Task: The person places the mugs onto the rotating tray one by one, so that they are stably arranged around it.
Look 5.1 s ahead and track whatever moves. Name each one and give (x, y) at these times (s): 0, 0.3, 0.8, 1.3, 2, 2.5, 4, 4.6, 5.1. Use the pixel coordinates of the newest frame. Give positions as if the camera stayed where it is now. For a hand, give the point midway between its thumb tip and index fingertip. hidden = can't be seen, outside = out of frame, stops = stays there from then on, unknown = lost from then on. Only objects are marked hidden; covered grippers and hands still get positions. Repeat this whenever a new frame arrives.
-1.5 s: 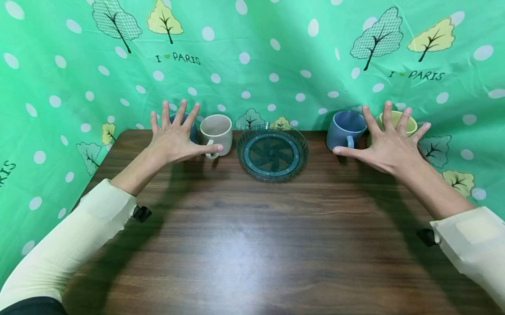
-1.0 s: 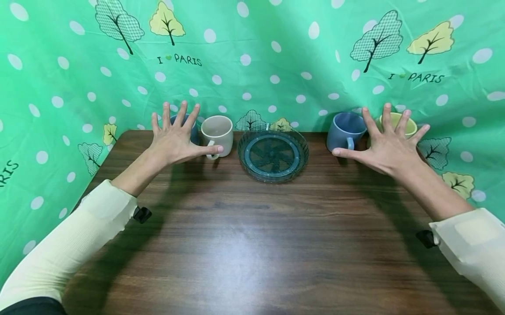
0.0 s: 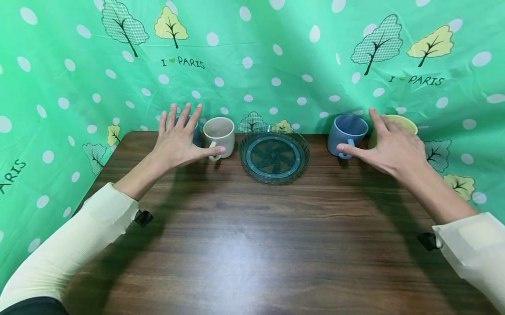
left hand: (217, 125) (221, 127) (231, 134) (242, 139) (256, 153) (260, 164) (261, 177) stops
right hand: (368, 125) (373, 124) (378, 127) (380, 129) (375, 136) (369, 142) (355, 147) stops

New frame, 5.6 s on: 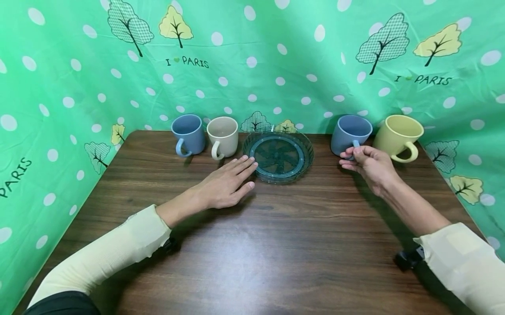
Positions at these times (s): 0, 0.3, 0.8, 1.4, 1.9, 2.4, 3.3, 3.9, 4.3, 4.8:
blue mug: (351, 136) (347, 135) (342, 133) (336, 133) (335, 129) (325, 132) (308, 137) (300, 140) (294, 143) (288, 148)
right hand: (358, 150) (356, 148) (352, 149) (349, 149) (347, 147) (339, 150) (327, 155) (320, 157) (315, 160) (310, 163)

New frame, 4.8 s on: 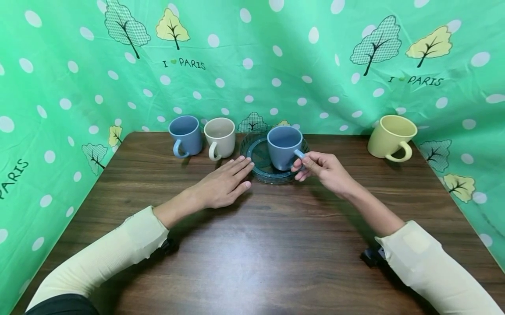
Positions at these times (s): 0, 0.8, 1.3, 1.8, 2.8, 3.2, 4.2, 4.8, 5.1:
blue mug: (284, 148) (281, 150) (283, 150) (281, 151) (275, 156) stops
right hand: (306, 163) (303, 165) (304, 166) (308, 163) (304, 165) (311, 162) (357, 145) (380, 144) (388, 144)

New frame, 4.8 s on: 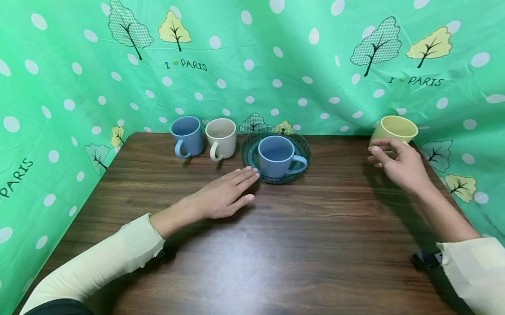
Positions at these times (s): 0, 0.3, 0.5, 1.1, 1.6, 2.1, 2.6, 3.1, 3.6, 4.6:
right hand: (380, 145) (389, 145) (393, 144) (406, 145) (417, 145) (419, 145) (421, 147) (418, 147) (417, 148) (408, 149)

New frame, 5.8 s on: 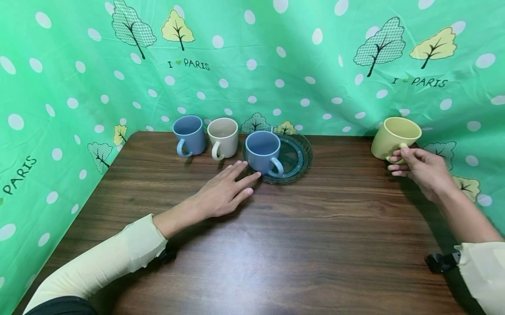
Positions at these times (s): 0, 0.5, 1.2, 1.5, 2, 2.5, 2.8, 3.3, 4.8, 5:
yellow mug: (395, 138) (396, 138) (393, 139) (389, 139) (383, 138) (377, 136) (374, 136) (368, 139) (357, 140) (355, 139)
right hand: (406, 151) (406, 151) (408, 152) (405, 152) (400, 150) (396, 150) (393, 151) (388, 154) (378, 157) (376, 157)

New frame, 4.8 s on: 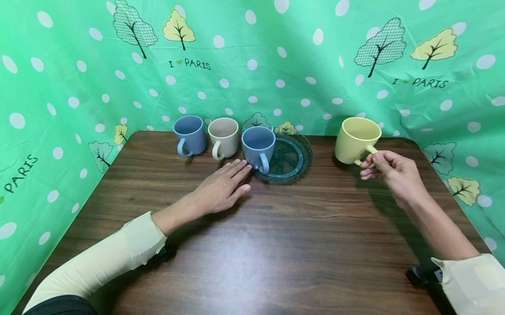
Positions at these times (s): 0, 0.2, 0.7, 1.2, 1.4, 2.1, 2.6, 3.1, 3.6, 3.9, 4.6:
yellow mug: (357, 140) (355, 139) (351, 139) (345, 139) (342, 138) (334, 138) (327, 139) (320, 142) (313, 144) (307, 145) (300, 149)
right hand: (378, 158) (376, 157) (372, 157) (366, 157) (363, 156) (356, 156) (350, 158) (343, 160) (336, 161) (331, 162) (325, 164)

